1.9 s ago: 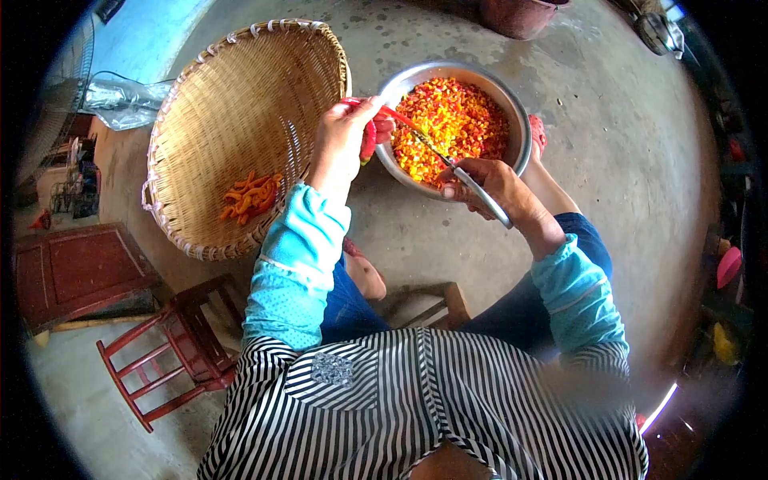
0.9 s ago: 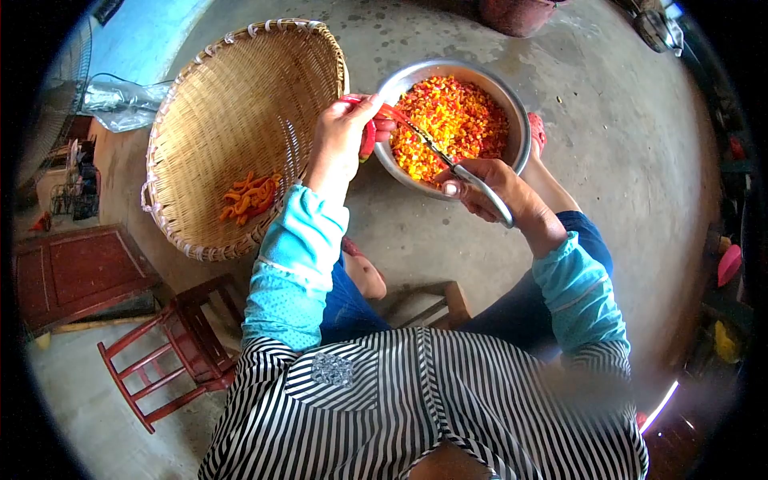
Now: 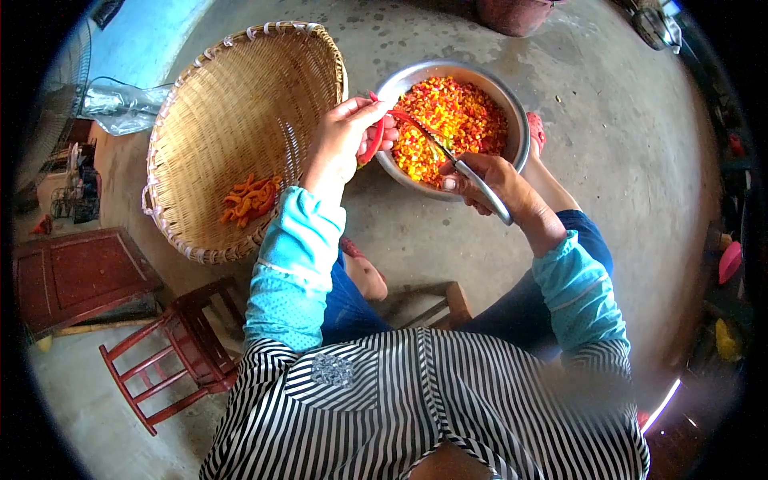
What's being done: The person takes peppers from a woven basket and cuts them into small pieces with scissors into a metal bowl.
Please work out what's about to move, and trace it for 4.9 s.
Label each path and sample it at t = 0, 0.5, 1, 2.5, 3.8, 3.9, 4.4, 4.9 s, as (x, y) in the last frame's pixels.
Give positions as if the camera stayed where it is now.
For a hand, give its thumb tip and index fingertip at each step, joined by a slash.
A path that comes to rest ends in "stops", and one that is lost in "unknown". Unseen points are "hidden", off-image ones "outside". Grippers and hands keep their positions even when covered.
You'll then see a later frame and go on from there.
bunch of red chili peppers: (379, 126) (378, 126) (381, 128) (399, 125) (380, 113) (379, 113) (384, 111) (388, 111)
left hand: (380, 103)/(385, 109) (374, 101)/(381, 109) (379, 104)/(388, 114) (403, 116)/(403, 119) (367, 102)/(380, 105) (365, 101)/(378, 103) (372, 100)/(380, 102) (376, 99)/(387, 101)
right hand: (443, 183)/(447, 175) (443, 188)/(449, 176) (441, 190)/(447, 173) (446, 184)/(451, 167) (444, 198)/(448, 183) stops

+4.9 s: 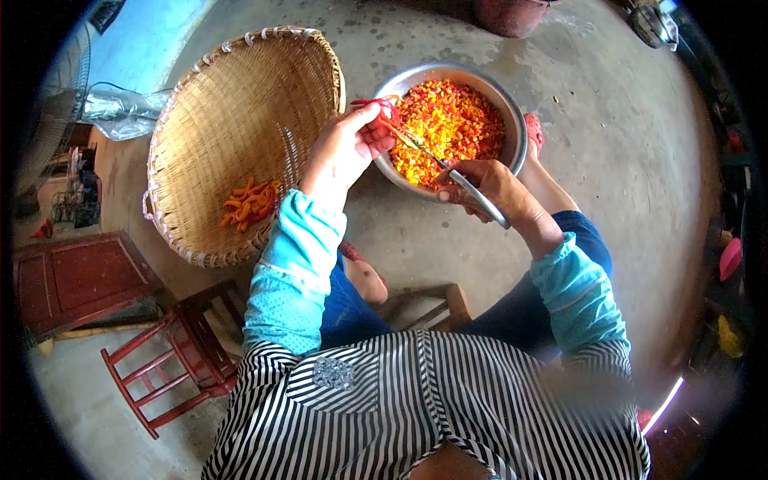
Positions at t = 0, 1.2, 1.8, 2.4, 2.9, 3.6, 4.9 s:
metal scissors: (450, 172) (451, 170) (453, 168) (455, 169) (455, 170) (467, 161) (461, 162)
bunch of red chili peppers: (385, 115) (386, 120) (402, 122) (406, 127) (401, 123) (413, 130) (409, 147)
left hand: (373, 104)/(384, 105) (368, 102)/(383, 107) (383, 106)/(397, 103) (391, 107)/(406, 107) (383, 107)/(399, 113) (400, 135)/(409, 118) (418, 126)/(420, 136)
right hand: (440, 196)/(446, 182) (438, 193)/(446, 180) (448, 183)/(447, 190) (447, 186)/(447, 189) (444, 189)/(448, 183) (467, 166)/(443, 177) (446, 175)/(452, 163)

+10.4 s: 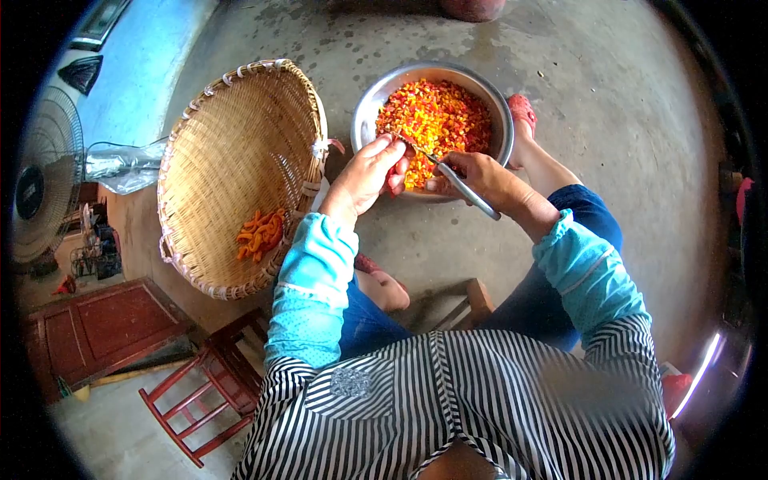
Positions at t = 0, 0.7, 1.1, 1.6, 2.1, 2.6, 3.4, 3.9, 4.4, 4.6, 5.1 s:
left hand: (401, 144)/(407, 149) (396, 143)/(402, 154) (388, 137)/(396, 144) (400, 144)/(405, 153) (394, 138)/(403, 143) (396, 144)/(404, 154) (399, 143)/(405, 151) (397, 141)/(405, 153) (389, 135)/(398, 143) (396, 142)/(403, 144) (397, 142)/(403, 151)
right hand: (430, 183)/(444, 173) (436, 173)/(451, 182) (429, 176)/(442, 177) (433, 181)/(445, 183) (434, 179)/(441, 169) (436, 175)/(452, 185) (427, 181)/(443, 181) (430, 185)/(444, 189) (430, 181)/(442, 176) (440, 178)/(443, 170) (435, 173)/(447, 171)

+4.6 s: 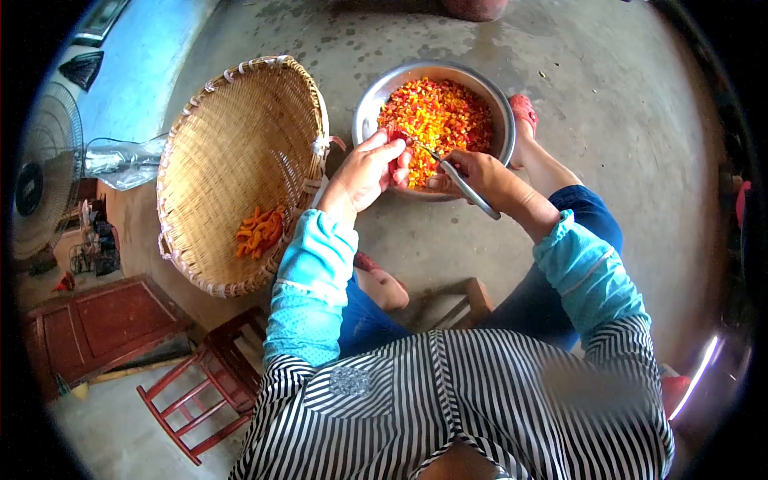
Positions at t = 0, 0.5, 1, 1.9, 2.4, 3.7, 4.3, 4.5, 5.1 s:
left hand: (398, 139)/(405, 142) (399, 139)/(405, 149) stops
right hand: (442, 176)/(444, 169) (437, 171)/(449, 169) (439, 173)/(452, 182) (432, 181)/(445, 177) (434, 174)/(454, 176) (441, 177)/(449, 169) (447, 176)/(455, 180) stops

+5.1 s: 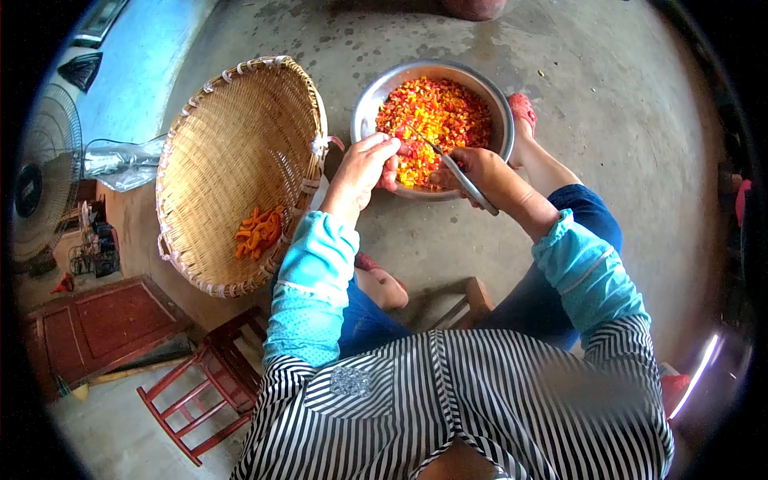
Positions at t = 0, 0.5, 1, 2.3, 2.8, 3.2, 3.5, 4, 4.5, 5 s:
metal scissors: (448, 161) (444, 164) (442, 165) (440, 166) (440, 168) (458, 165) (448, 148) (449, 147) (449, 144) (446, 151)
small bunch of orange chili peppers: hidden hidden hidden hidden hidden hidden hidden hidden (270, 194) (271, 160)
left hand: (396, 142)/(402, 152) (398, 143)/(401, 150) (394, 143)/(397, 149) (394, 139)/(399, 145) (392, 143)/(396, 144) (396, 143)/(396, 149) (359, 130)/(355, 118) (258, 255)/(242, 236) (274, 199)/(268, 193) (264, 166)/(270, 160)
right hand: (438, 171)/(454, 176) (449, 167)/(455, 169) (443, 170)/(448, 165) (440, 176)/(451, 174) (445, 175)/(451, 169) (457, 154)/(453, 167) (430, 160)/(444, 166) (431, 161)/(441, 162) (433, 158)/(443, 158) (435, 174)/(437, 155)

